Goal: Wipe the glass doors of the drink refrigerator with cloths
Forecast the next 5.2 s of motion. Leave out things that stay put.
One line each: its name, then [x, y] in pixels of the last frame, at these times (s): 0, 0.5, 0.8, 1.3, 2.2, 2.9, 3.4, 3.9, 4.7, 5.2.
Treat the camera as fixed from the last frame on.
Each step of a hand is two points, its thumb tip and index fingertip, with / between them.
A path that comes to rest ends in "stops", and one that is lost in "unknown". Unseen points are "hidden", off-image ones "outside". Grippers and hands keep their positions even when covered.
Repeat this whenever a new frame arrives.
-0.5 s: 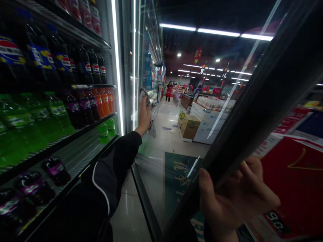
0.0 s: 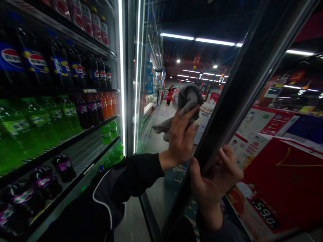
gray cleaning cloth: [187, 104] [168, 100] [151, 108] [157, 114] [145, 108] [181, 105] [150, 106] [158, 103] [148, 104] [176, 109]
left hand: [195, 125]/[200, 107] [174, 113]/[173, 101] [154, 110]/[151, 104] [162, 125]/[164, 114] [150, 109]/[147, 105] [185, 129]/[194, 110] [153, 108]/[151, 101] [161, 106]/[164, 96] [152, 110]/[151, 102] unknown

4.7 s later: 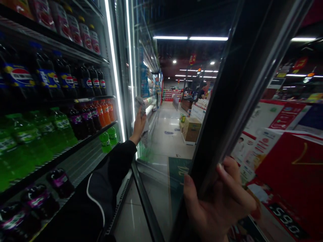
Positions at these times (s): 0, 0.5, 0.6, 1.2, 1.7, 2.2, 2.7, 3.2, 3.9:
gray cleaning cloth: [142, 109] [166, 114] [180, 117] [151, 115] [148, 119] [175, 121] [145, 120] [154, 114] [154, 126]
glass refrigerator door: [177, 126] [171, 133] [172, 134] [180, 128] [177, 134] [176, 132] [182, 127] [179, 132] [182, 128]
right hand: [182, 174]/[227, 170] [181, 178]/[219, 174] [181, 178]/[218, 174] [182, 176]/[223, 175] [181, 179]/[218, 174] [178, 181]/[215, 175] [181, 175]/[224, 174] [182, 179]/[220, 174] [182, 177]/[223, 173]

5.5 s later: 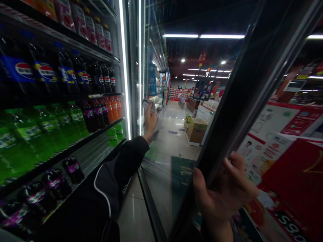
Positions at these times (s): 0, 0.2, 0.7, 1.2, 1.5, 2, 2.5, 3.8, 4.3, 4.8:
gray cleaning cloth: [151, 111] [174, 107] [165, 108] [147, 112] [165, 113] [177, 113] [151, 114] [155, 101] [190, 106] [149, 111]
left hand: [158, 107]/[157, 101] [183, 119]/[184, 101] [170, 120]/[170, 107] [151, 110]/[149, 105] [170, 116]/[172, 104] [181, 132]/[184, 116] [155, 109]/[154, 105] [155, 97]/[160, 86] [198, 136]/[203, 112] [153, 113]/[150, 107]

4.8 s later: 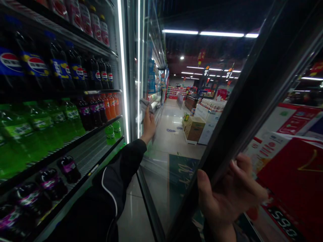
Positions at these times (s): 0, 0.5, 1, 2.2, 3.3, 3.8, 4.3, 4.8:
gray cleaning cloth: [148, 110] [193, 134] [166, 120] [186, 144] [151, 126] [178, 141] [155, 125] [149, 122]
left hand: [152, 112]/[149, 105] [194, 162]/[198, 136] [170, 137]/[171, 124] [188, 168]/[195, 158] [158, 134]/[157, 123] [184, 168]/[187, 150] [160, 131]/[158, 122] [152, 120]/[153, 115]
right hand: [192, 170]/[231, 168] [193, 172]/[232, 170] [189, 172]/[232, 172] [187, 176]/[229, 183] [191, 175]/[236, 181] [188, 172]/[228, 176] unknown

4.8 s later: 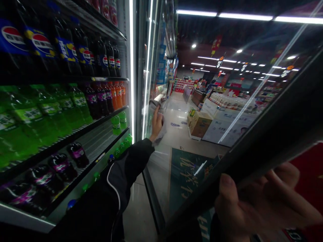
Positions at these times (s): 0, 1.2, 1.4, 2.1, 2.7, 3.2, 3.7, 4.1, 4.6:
gray cleaning cloth: [158, 114] [156, 114] [162, 126] [154, 224] outside outside outside outside hidden
glass refrigerator door: [212, 117] [212, 119] [209, 122] [178, 116] [113, 121] [22, 111] outside outside outside
left hand: [162, 112]/[162, 106] [163, 117]/[161, 109] [167, 132]/[164, 119] [153, 222]/[161, 165] outside/[88, 192] [9, 235]/[15, 198] outside unknown
right hand: [209, 173]/[272, 181] [209, 172]/[271, 179] [203, 176]/[264, 184] [167, 195]/[211, 216] unknown

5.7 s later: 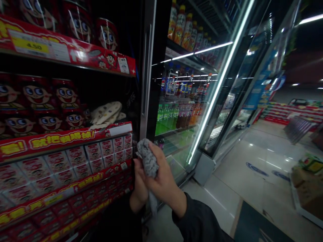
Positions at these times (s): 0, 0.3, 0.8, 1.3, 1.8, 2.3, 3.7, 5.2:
gray cleaning cloth: [148, 163] [179, 124] [149, 99] [158, 98] [201, 102] [194, 89] [194, 107] hidden
right hand: [141, 172]/[150, 144] [171, 124]/[181, 109] [146, 103]/[147, 85] [157, 102]/[155, 90] [196, 104]/[202, 95] [189, 93]/[196, 83] [189, 104]/[194, 101] unknown

